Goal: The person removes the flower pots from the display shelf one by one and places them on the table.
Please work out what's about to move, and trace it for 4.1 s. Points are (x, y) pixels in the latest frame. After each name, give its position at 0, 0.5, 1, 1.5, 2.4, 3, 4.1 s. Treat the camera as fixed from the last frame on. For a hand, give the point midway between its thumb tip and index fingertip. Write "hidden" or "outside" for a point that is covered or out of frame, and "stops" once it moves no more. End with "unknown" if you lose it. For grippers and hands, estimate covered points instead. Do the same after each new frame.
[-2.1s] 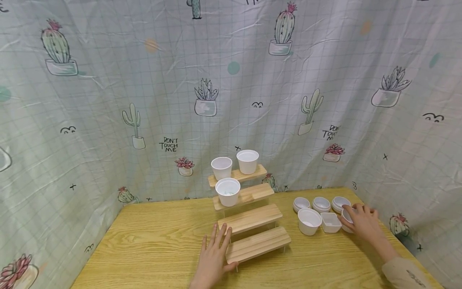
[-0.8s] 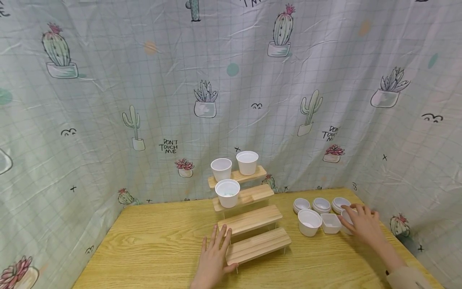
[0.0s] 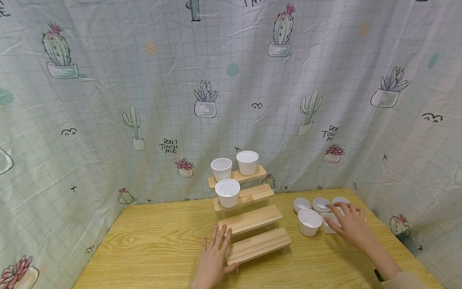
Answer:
right hand: (324, 214) (308, 214) (289, 215) (272, 215) (244, 207) (229, 202) (212, 192)

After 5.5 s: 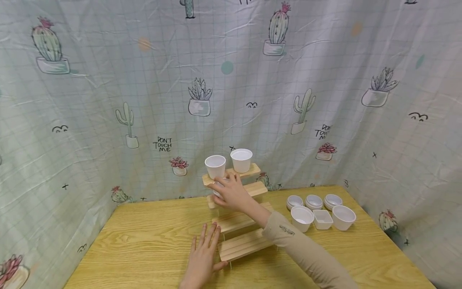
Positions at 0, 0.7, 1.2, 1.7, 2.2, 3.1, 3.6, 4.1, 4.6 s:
round white plastic flower pot: (221, 191) (227, 195) (240, 202) (256, 212) (274, 221) (301, 228) (307, 232) (309, 236) (308, 241)
right hand: (209, 191) (214, 196) (226, 204) (244, 214) (261, 220) (287, 229) (295, 232) (296, 236) (295, 240)

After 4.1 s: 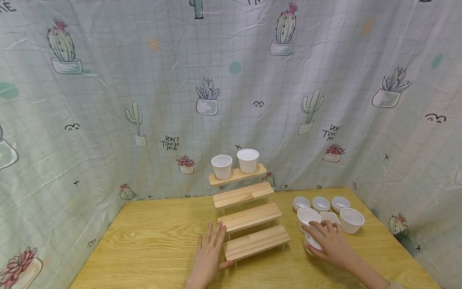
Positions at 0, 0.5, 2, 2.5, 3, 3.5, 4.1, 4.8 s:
right hand: (302, 237) (302, 241) (300, 243) (301, 244) (298, 236) (288, 223) (273, 207) (251, 191)

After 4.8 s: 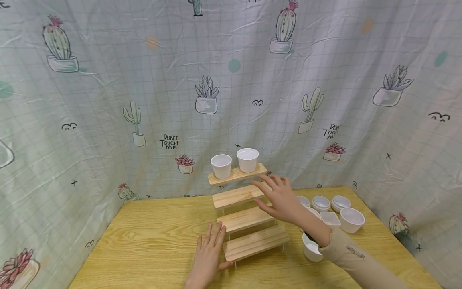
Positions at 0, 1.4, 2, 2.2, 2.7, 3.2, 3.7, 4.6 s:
right hand: (251, 191) (226, 175) (218, 170) (216, 167) (212, 163) (212, 163) (213, 163) (212, 170)

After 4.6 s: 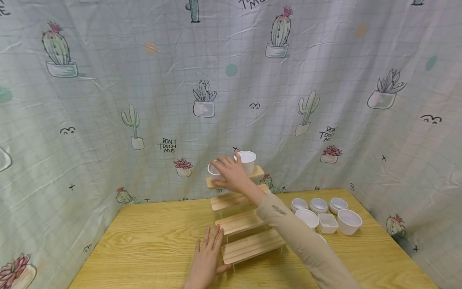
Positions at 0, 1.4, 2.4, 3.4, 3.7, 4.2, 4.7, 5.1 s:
round white plastic flower pot: (219, 173) (244, 192) (265, 205) (284, 216) (290, 219) (304, 225) (319, 229) (327, 232)
right hand: (210, 172) (235, 193) (256, 206) (272, 217) (279, 220) (290, 225) (305, 228) (313, 231)

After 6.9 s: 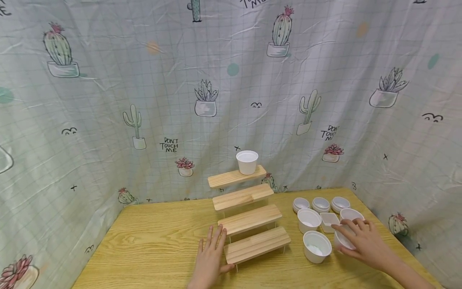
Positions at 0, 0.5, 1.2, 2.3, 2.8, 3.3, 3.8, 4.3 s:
right hand: (333, 238) (332, 242) (333, 245) (334, 246) (335, 244) (330, 238) (312, 228) (299, 222)

